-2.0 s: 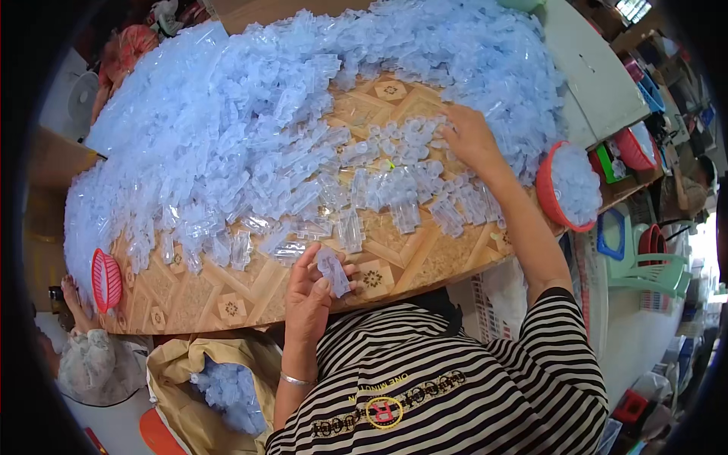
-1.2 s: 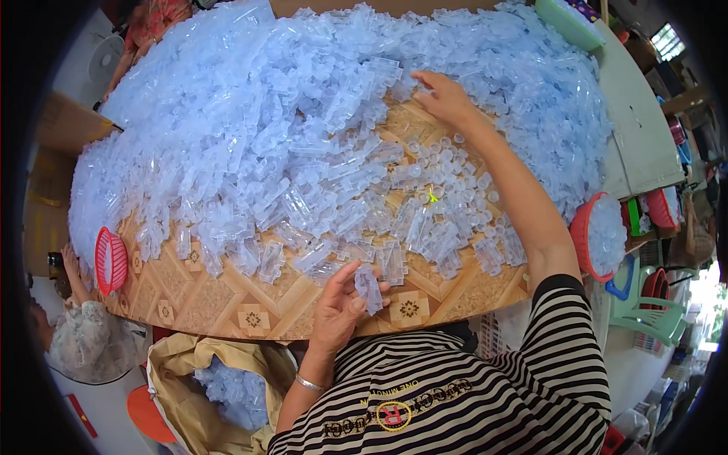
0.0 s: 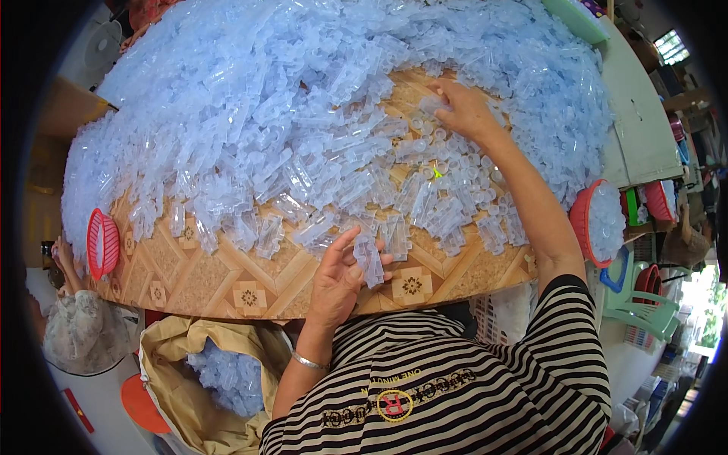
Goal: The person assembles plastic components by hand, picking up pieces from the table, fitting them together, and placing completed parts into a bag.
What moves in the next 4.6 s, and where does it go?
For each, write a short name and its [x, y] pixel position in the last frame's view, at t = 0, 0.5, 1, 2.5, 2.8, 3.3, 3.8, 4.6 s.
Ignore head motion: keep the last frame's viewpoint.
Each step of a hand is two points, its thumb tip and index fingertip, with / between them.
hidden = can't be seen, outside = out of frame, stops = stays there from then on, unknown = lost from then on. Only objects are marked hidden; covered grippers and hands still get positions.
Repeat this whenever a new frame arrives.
clear blue plastic shell: [369, 259] [375, 247] [382, 247] [355, 253] [356, 252] [357, 250] [353, 250] [349, 251]
clear blue plastic half shell: [431, 106] [439, 156] [403, 227] hidden hidden hidden hidden hidden
clear blue plastic half shell: hidden hidden hidden [459, 94] [448, 108] hidden hidden hidden
clear blue plastic half shell: hidden hidden hidden hidden hidden hidden [434, 78] [433, 95]
left hand: [359, 268]/[356, 227] [363, 255]/[362, 209] [378, 255]/[370, 209] [347, 263]/[338, 220] unknown
right hand: [440, 109]/[437, 87] [453, 155]/[445, 147] [415, 217]/[410, 202] [460, 107]/[470, 91] [456, 122]/[454, 87] [447, 105]/[437, 94] [441, 87]/[430, 73] [432, 108]/[434, 84]

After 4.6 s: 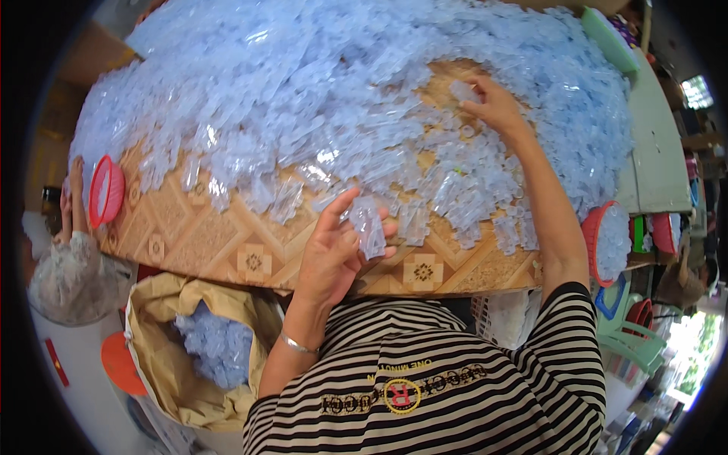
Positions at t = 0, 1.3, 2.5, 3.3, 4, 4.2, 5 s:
clear blue plastic shell: [367, 226] [400, 238] [401, 243] [417, 247] [399, 240] [396, 237] [396, 244]
clear blue plastic half shell: [464, 92] [407, 239] [404, 241] [420, 245] [401, 239] [399, 236] [397, 244]
left hand: [357, 230]/[355, 190] [387, 250]/[387, 195] [421, 259]/[378, 194] [424, 265]/[401, 199] [408, 256]/[398, 224] [404, 255]/[392, 220] [410, 255]/[396, 225]
right hand: [462, 105]/[467, 82] [412, 273]/[398, 205] [406, 265]/[408, 219] [429, 248]/[418, 215] [475, 135]/[472, 121] [465, 133]/[460, 122] [417, 252]/[404, 231]

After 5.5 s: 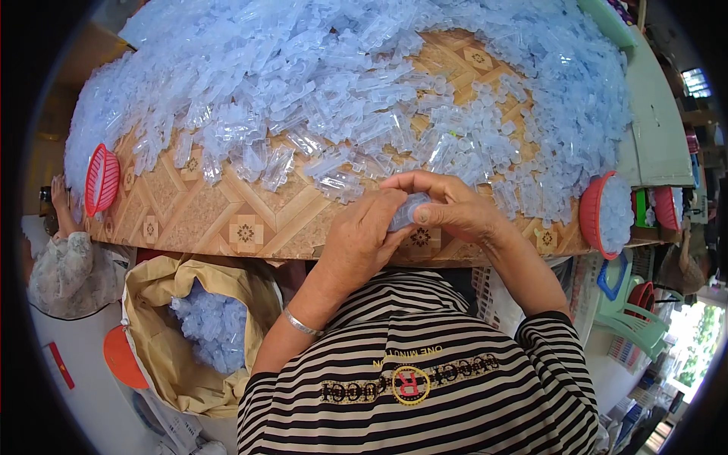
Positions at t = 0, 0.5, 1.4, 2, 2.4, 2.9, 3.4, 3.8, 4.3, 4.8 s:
clear blue plastic shell: [408, 212] [419, 220] [293, 213] hidden hidden hidden hidden hidden hidden hidden
clear blue plastic half shell: [409, 212] [420, 220] [295, 213] hidden hidden hidden hidden hidden hidden hidden
clear blue plastic shell: hidden hidden hidden [403, 98] [403, 204] [398, 206] [386, 196] [381, 198] stops
clear blue plastic half shell: hidden hidden hidden hidden hidden hidden hidden hidden [420, 112] [398, 193]
left hand: [409, 228]/[405, 198] [412, 236]/[413, 209] [296, 227]/[280, 199] [183, 267]/[172, 253] [377, 194]/[395, 167] [386, 197]/[399, 168] [372, 193]/[383, 160] [365, 198]/[377, 164] [352, 189]/[372, 158] [354, 190]/[380, 159]
right hand: [416, 215]/[385, 187] [424, 229]/[394, 197] [407, 144]/[399, 119] [424, 96]/[419, 88] [418, 183]/[404, 172] [459, 99]/[451, 90] [468, 98]/[459, 91] [406, 146]/[408, 113] [428, 132]/[424, 96] [425, 200]/[390, 177]

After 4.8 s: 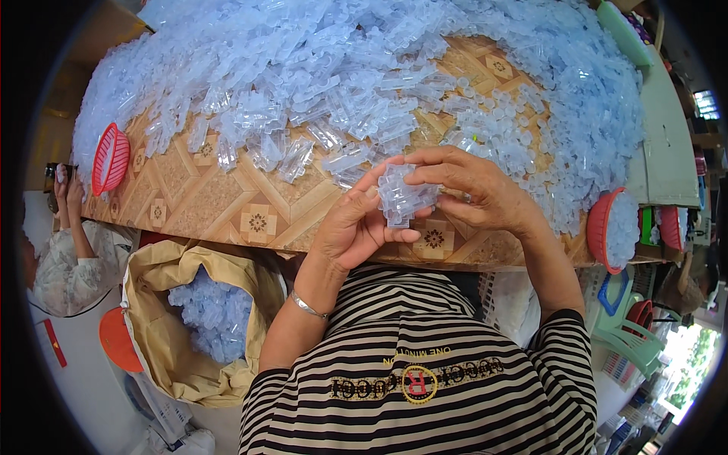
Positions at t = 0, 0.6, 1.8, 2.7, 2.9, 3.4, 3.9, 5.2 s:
clear blue plastic shell: [395, 196] [397, 191] [407, 204] [405, 204] [404, 204] [402, 203] [402, 202] [411, 206]
clear blue plastic half shell: [419, 193] [457, 151] hidden hidden hidden hidden hidden hidden
left hand: [375, 188]/[401, 159] [384, 188]/[395, 159] [398, 205]/[408, 176] [397, 202]/[404, 175] [394, 200]/[405, 175] [394, 198]/[402, 173] [392, 198]/[402, 173] [397, 203]/[416, 179]
right hand: [444, 203]/[412, 177] [459, 174]/[461, 137] [519, 129]/[522, 103] [478, 216]/[486, 181] [461, 175]/[472, 142] [540, 220]/[553, 197] [518, 219]/[534, 191] [435, 96]/[431, 90]

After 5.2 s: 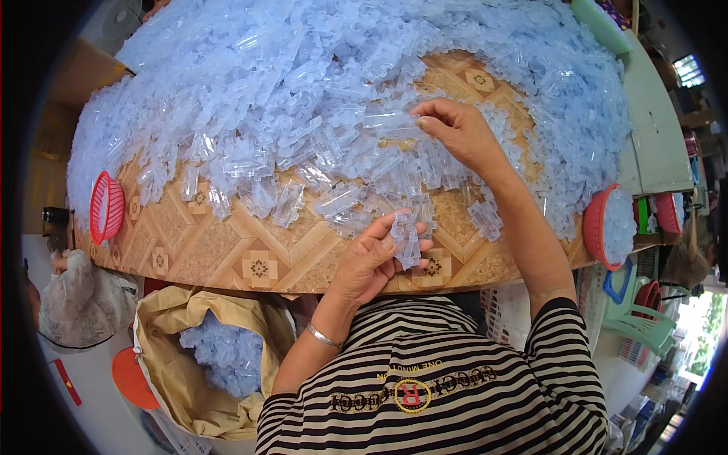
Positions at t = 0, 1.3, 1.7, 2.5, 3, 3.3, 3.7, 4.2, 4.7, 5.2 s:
clear blue plastic shell: [406, 239] [385, 230] [385, 231] [395, 233] [397, 234] [397, 233] [396, 233] [395, 232] [397, 231] hidden
clear blue plastic half shell: [485, 220] [454, 229] [436, 220] [437, 219] [433, 213] stops
clear blue plastic half shell: hidden hidden hidden hidden hidden [422, 108] [438, 120] [440, 162] hidden hidden
left hand: [392, 239]/[408, 211] [367, 233]/[383, 202] [363, 231]/[381, 200] [378, 232]/[391, 204] [379, 233]/[398, 204] unknown
right hand: [418, 125]/[414, 117] [443, 238]/[450, 204] [446, 245]/[444, 215] [459, 243]/[444, 200] [446, 120]/[442, 106] [429, 116]/[425, 92] [445, 136]/[442, 103] [452, 180]/[443, 136] [435, 111]/[428, 97] [446, 104]/[439, 104]

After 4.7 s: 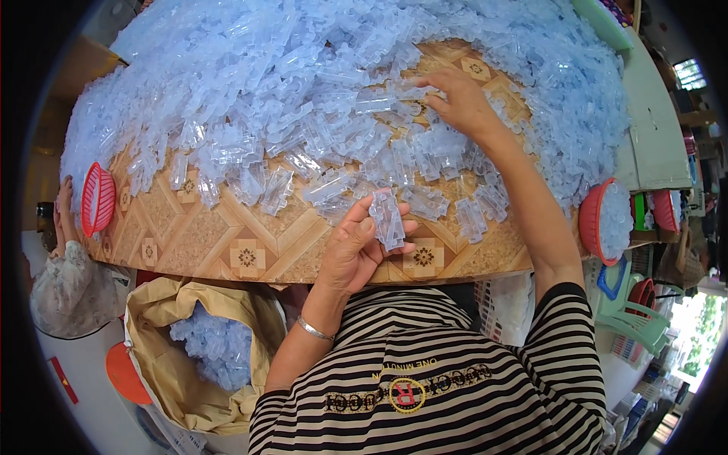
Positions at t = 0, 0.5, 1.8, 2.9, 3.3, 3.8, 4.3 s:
clear blue plastic shell: [387, 220] hidden [401, 225] [419, 233] [422, 236] [422, 231] [420, 228]
clear blue plastic half shell: [414, 91] [426, 95] [424, 223] [423, 233] [424, 235] [425, 231] [422, 228]
right hand: [427, 99]/[420, 84] [439, 90]/[431, 91] [447, 243]/[427, 191] [426, 272]/[423, 198] [428, 271]/[427, 203] [424, 269]/[430, 198] [421, 265]/[429, 196]

